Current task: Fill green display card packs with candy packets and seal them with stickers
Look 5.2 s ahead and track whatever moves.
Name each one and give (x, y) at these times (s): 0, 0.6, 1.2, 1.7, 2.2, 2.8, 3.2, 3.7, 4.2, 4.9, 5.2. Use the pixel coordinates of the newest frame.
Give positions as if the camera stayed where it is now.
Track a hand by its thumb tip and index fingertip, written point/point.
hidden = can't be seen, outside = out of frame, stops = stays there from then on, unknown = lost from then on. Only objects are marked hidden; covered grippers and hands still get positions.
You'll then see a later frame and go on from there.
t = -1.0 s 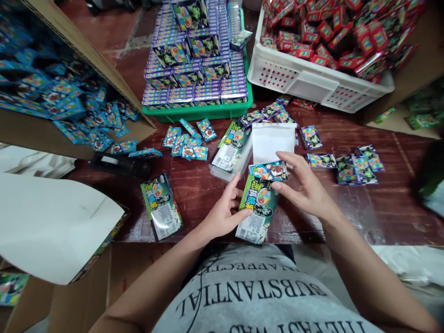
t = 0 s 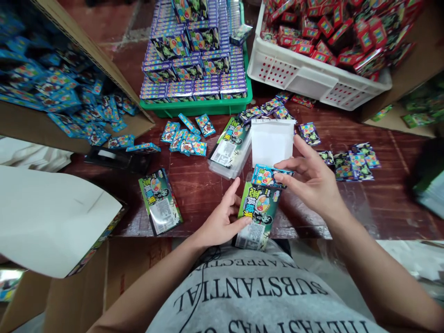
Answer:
green display card pack: (257, 216) (251, 212) (247, 217) (248, 218) (248, 219) (250, 219) (219, 200) (140, 193) (134, 208) stops
blue candy packet: (271, 177) (253, 181) hidden hidden hidden hidden hidden hidden hidden hidden hidden
green display card pack: (230, 142) (230, 142) (230, 142) (230, 142) (230, 142) (230, 142) (230, 142) (229, 134) (213, 186) (213, 206) (206, 190)
left hand: (252, 221)/(239, 180) (243, 199)/(239, 179) (237, 188)/(238, 180) (243, 184)/(242, 186) (242, 195)/(245, 190) (245, 192)/(248, 191) (192, 198)/(183, 179) (159, 210)/(143, 193) (214, 174)/(216, 165) (220, 196)/(225, 177) (211, 195)/(213, 187)
right hand: (279, 175)/(297, 135) (271, 193)/(282, 161) (268, 193)/(292, 159) (261, 185)/(278, 146) (268, 197)/(272, 157) (256, 192)/(256, 185) (221, 172)/(223, 169) (196, 173)/(198, 153) (225, 231)/(210, 211) (225, 185)/(229, 184) (218, 174)/(218, 171)

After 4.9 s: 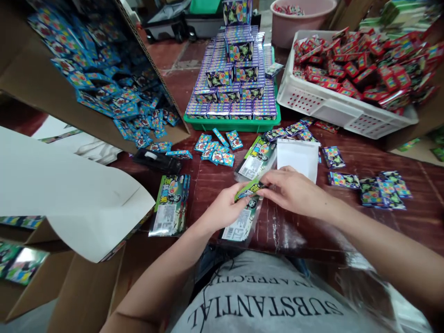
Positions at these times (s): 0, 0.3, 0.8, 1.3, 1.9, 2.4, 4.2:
green display card pack: (245, 211) (241, 195) (238, 203) (238, 196) stops
blue candy packet: (223, 159) (223, 159) (223, 159) (220, 156) (288, 205) (310, 217) (324, 215)
purple candy packet: hidden hidden hidden (248, 85) (330, 212) (343, 218) (357, 216)
left hand: (254, 202)/(258, 185) (246, 200)/(244, 194) (217, 180)/(204, 164) (224, 160)/(212, 145) (284, 218)/(297, 188) (311, 235)/(318, 196) (349, 107)/(381, 85)
right hand: (261, 192)/(262, 192) (258, 181)/(255, 179) (237, 189)/(244, 189) (253, 89)/(256, 80) (339, 213)/(323, 202) (323, 237)/(327, 199) (388, 141)/(406, 130)

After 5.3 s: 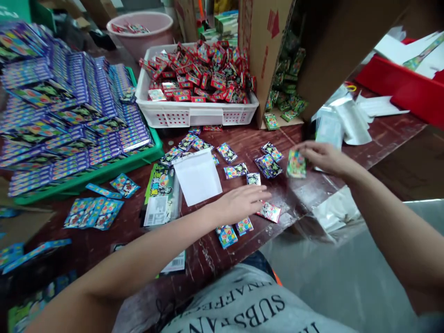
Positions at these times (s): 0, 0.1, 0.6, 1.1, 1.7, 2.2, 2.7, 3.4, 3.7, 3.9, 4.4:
green display card pack: (166, 262) (166, 262) (166, 262) (166, 262) (165, 261) (178, 260) (183, 259) (188, 253) (193, 247) (189, 250) (185, 252)
blue candy packet: (226, 235) (226, 235) (226, 235) (231, 241) (224, 234) (216, 240) (215, 244) hidden hidden hidden hidden
purple candy packet: (243, 225) (243, 225) (243, 225) (245, 226) (235, 230) (221, 245) (218, 247) (213, 240) (219, 236) hidden hidden
red candy packet: (269, 212) (268, 211) (277, 224) (260, 216) (260, 216) (260, 216) (260, 216) (260, 216) (240, 227) (228, 231) (224, 228)
green candy packet: (290, 185) (294, 194) (288, 200) (281, 202) (259, 213) stops
purple candy packet: (253, 180) (253, 180) (253, 180) (253, 180) (253, 180) (253, 180) (253, 180) (256, 183) (240, 191) (230, 193) (230, 185)
left hand: (258, 209)/(262, 211) (260, 204)/(262, 201) (278, 213)/(276, 212) (245, 228)/(240, 213) (185, 278)/(184, 238) (199, 272)/(190, 236) (201, 273)/(198, 234) (203, 265)/(199, 229) (208, 264)/(203, 227) (207, 265)/(202, 228) (205, 265)/(196, 229)

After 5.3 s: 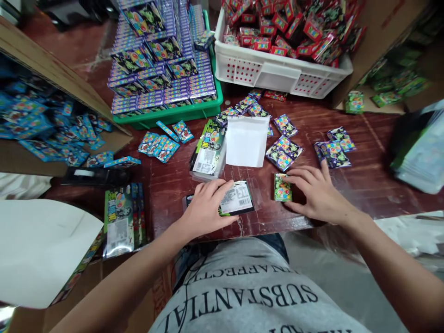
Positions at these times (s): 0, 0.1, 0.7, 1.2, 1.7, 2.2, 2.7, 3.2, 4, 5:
green display card pack: (220, 200) (219, 200) (235, 192) (231, 204) (228, 198) (228, 199) (233, 196) (234, 196) (231, 201) (231, 215)
green candy packet: (282, 188) (276, 198) (245, 161) hidden hidden hidden hidden hidden hidden hidden
left hand: (234, 217)/(234, 183) (234, 218)/(235, 184) (246, 196)/(225, 162) (218, 172)/(221, 171) (219, 168)/(219, 170) (221, 173)/(222, 173) (230, 169)/(229, 170) (229, 168)/(228, 171) (232, 178)/(228, 174) (227, 206)/(223, 179)
right hand: (287, 204)/(282, 180) (284, 212)/(275, 187) (257, 183)/(255, 162) (241, 175)/(239, 171) (235, 171)/(234, 171) (239, 168)/(238, 175) (242, 120)/(242, 118) (253, 102)/(254, 98) (239, 174)/(226, 150) (243, 194)/(254, 155)

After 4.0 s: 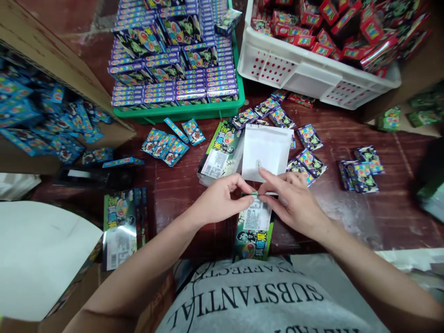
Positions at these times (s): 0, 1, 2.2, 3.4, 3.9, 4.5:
green display card pack: (253, 228) (251, 235) (250, 240) (133, 219) (93, 234) (93, 234)
green display card pack: (221, 150) (221, 150) (221, 150) (218, 154) (198, 201) (243, 232)
left hand: (256, 202)/(250, 195) (248, 232)/(244, 200) (245, 219)/(244, 213) (121, 212)/(81, 202) (149, 212)/(159, 198) (255, 240)/(262, 208)
right hand: (264, 196)/(256, 172) (268, 221)/(286, 179) (271, 219)/(283, 175) (205, 197)/(206, 170) (222, 260)/(201, 259) (269, 229)/(273, 230)

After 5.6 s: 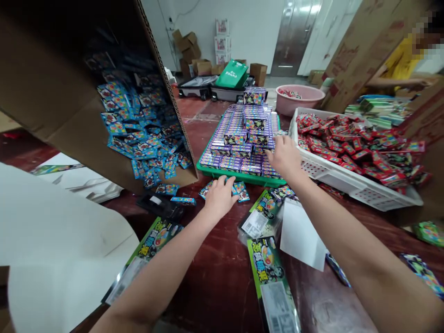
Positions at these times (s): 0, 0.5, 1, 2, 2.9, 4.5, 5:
blue candy packet: (229, 199) (234, 194) (240, 189) (359, 317) (338, 313) (327, 285) hidden
bunch of purple candy packets: (255, 124) (255, 116) (254, 116) outside (405, 331) (384, 316) (384, 316)
red candy packet: hidden hidden hidden hidden hidden (408, 154) (383, 204)
left hand: (236, 197)/(234, 182) (238, 196)/(234, 181) (246, 199)/(239, 173) outside/(377, 297) (337, 332)/(351, 291) (389, 163)/(406, 162) (360, 214)/(401, 212)
right hand: (268, 158)/(273, 150) (252, 131)/(261, 97) (252, 125)/(259, 103) outside/(433, 290) outside/(401, 297) (424, 216)/outside outside

